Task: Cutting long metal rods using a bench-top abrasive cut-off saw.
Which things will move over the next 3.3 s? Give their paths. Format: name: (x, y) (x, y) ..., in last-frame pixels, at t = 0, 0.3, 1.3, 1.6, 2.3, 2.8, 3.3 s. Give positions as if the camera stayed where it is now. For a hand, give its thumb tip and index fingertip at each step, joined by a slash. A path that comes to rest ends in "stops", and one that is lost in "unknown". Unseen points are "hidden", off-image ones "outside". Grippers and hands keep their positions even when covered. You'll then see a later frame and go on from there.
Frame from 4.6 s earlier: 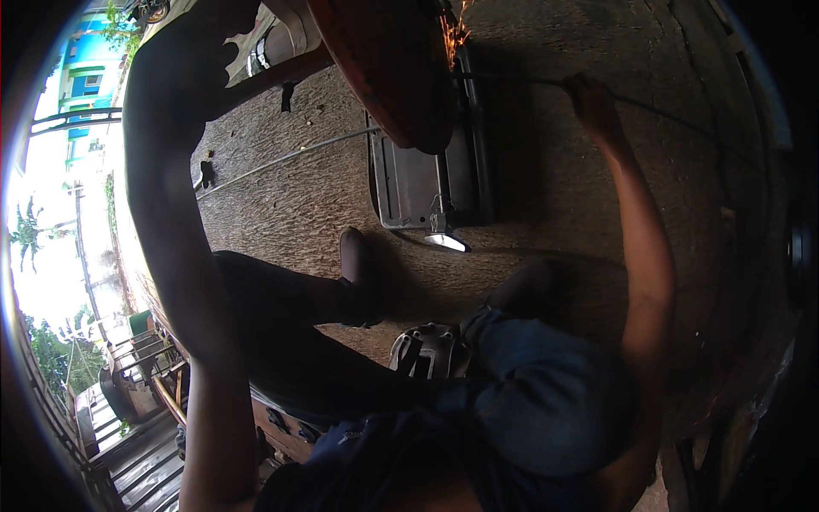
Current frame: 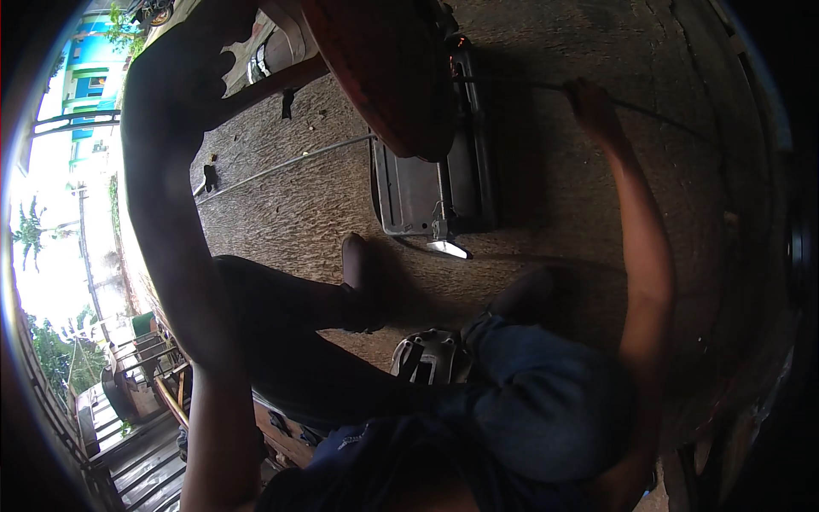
red abrasive cut-off saw: (397, 90) (396, 89) (407, 89) (379, 85) (404, 75) (411, 81) (411, 81)
shorter steel rod piece: (591, 93) (591, 93) (599, 97) (600, 84) hidden hidden (237, 140)
left hand: (210, 51)/(219, 39) (212, 49)/(220, 38) (224, 44)/(234, 30) (216, 33)/(222, 9) outside/(268, 15) unknown
right hand: (571, 92)/(568, 87) (570, 90)/(568, 86) (577, 92)/(574, 89) (585, 86)/(586, 82) unknown

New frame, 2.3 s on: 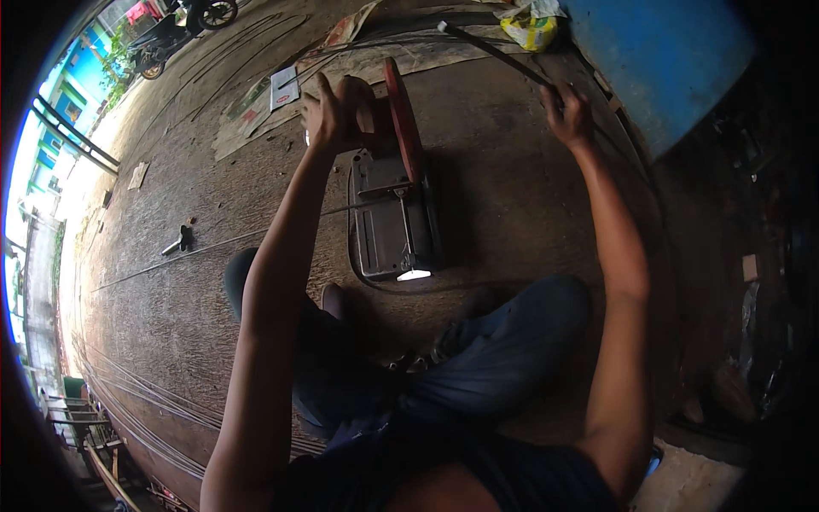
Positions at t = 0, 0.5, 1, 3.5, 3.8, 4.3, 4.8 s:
shorter steel rod piece: (563, 95) (474, 77) (389, 134) (429, 117) (399, 112) (377, 104) (383, 1)
left hand: (340, 81)/(331, 96) (249, 93)/(288, 57) (179, 135)/(194, 102) (199, 146)/(206, 139) (199, 147)/(201, 142) (177, 150)/(181, 139) (211, 50)/(215, 47)
right hand: (557, 91)/(562, 91) (343, 34)/(372, 36) (492, 138)/(504, 135) (645, 153)/(626, 144) (631, 148)/(618, 140) (637, 146)/(626, 137) (543, 11)/(536, 11)

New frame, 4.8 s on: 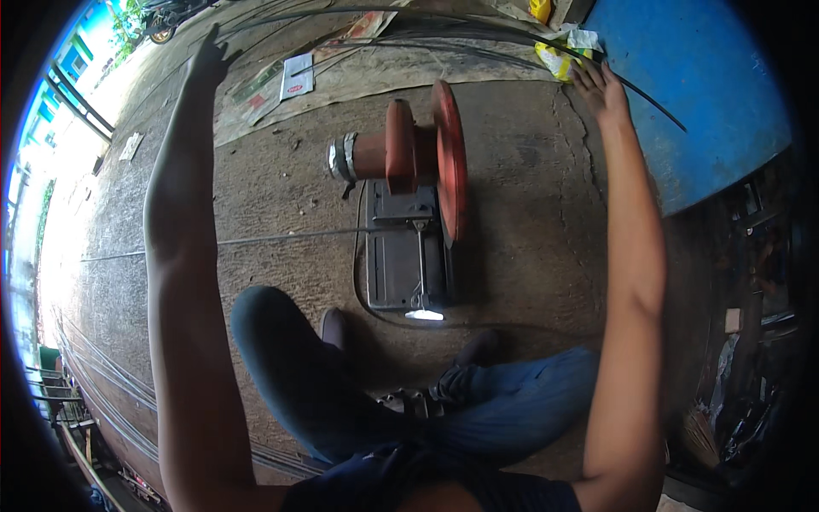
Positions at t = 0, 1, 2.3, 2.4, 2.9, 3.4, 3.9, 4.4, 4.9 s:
left hand: (230, 36)/(235, 32) (238, 160)/(246, 154) (405, 169)/(406, 139) (405, 162)/(405, 138) (395, 148)/(399, 129) (399, 157)/(397, 129) (394, 154)/(393, 130) stops
right hand: (613, 71)/(603, 66) (749, 220)/(734, 187) (428, 309)/(437, 314) (435, 309)/(430, 311) (430, 304)/(414, 311) (431, 307)/(425, 309) (440, 298)/(428, 307) (421, 313)/(440, 309) (424, 315)/(441, 310)

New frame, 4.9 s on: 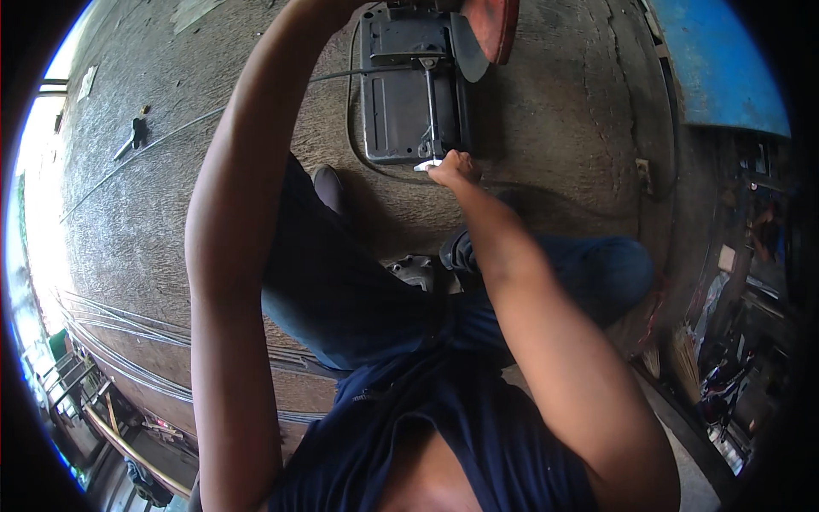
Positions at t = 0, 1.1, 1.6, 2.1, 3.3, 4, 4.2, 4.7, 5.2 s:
left hand: outside (410, 159)/(408, 162) outside outside (404, 150)/(399, 162) (421, 168)/(434, 168) (424, 167)/(438, 167) (381, 114)/(391, 129) outside
right hand: (432, 168)/(450, 164) (449, 158)/(433, 163) (425, 157)/(414, 159) (431, 161)/(419, 167) (429, 167)/(448, 160) (437, 169)/(461, 164) (435, 168)/(460, 164) (471, 153)/(458, 168) (437, 159)/(427, 164)

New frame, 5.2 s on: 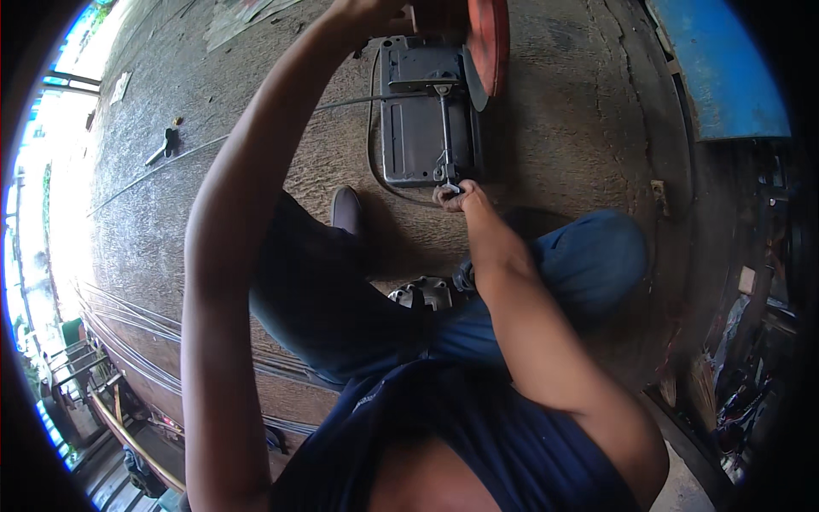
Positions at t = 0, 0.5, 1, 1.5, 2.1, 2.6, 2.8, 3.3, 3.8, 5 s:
long steel rod: (220, 140) (220, 140) (220, 140) (220, 140) (220, 140) (300, 105) (293, 108) (280, 116) (305, 105) (292, 111)
shiny metal vise handle: (449, 189) (453, 189) (468, 189) (452, 189) stops
left hand: outside outside outside outside (259, 99)/(251, 72) (262, 93)/(253, 65) (261, 93)/(254, 62) (264, 94)/(257, 65) (302, 103)/(295, 85) (340, 103)/(334, 85)
right hand: (452, 182)/(442, 187) (469, 182)/(462, 189) (441, 208)/(438, 212) (413, 215)/(415, 215) (361, 197)/(364, 198) (344, 100)/(343, 106) (341, 103)/(342, 109) (355, 99)/(352, 109) (331, 208)/(334, 203) (516, 118)/(511, 122)

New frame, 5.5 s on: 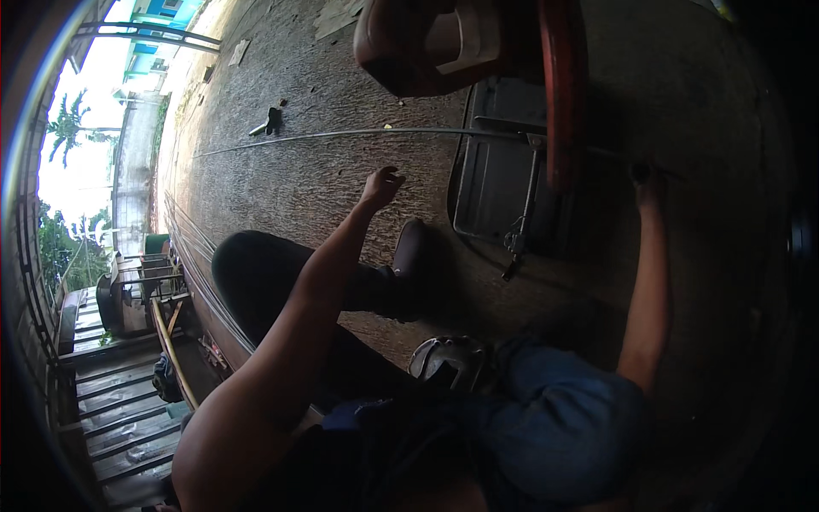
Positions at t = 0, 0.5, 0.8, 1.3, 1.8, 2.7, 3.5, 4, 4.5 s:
red abrasive cut-off saw: (512, 96) (512, 96) (512, 96) (512, 96) (512, 96) (512, 96) (512, 96) (512, 96) (538, 129)
long steel rod: (371, 131) (373, 130) (379, 130) (404, 124) (409, 128) (455, 126) (453, 126) (441, 131) (441, 128)
left hand: (402, 179)/(393, 170) (402, 186)/(397, 182) (413, 175)/(409, 173) (417, 159)/(414, 151) (428, 160)/(423, 154) (447, 139)/(445, 123) (456, 130)/(460, 125) (450, 136)/(449, 129) (283, 34)/(281, 9)
right hand: (648, 158)/(644, 156) (669, 184)/(671, 175) (646, 170)/(643, 161) (729, 209)/(727, 201) (662, 174)/(661, 165) (690, 193)/(691, 184) (691, 186)/(692, 190) (663, 177)/(660, 169) (636, 164)/(636, 159)

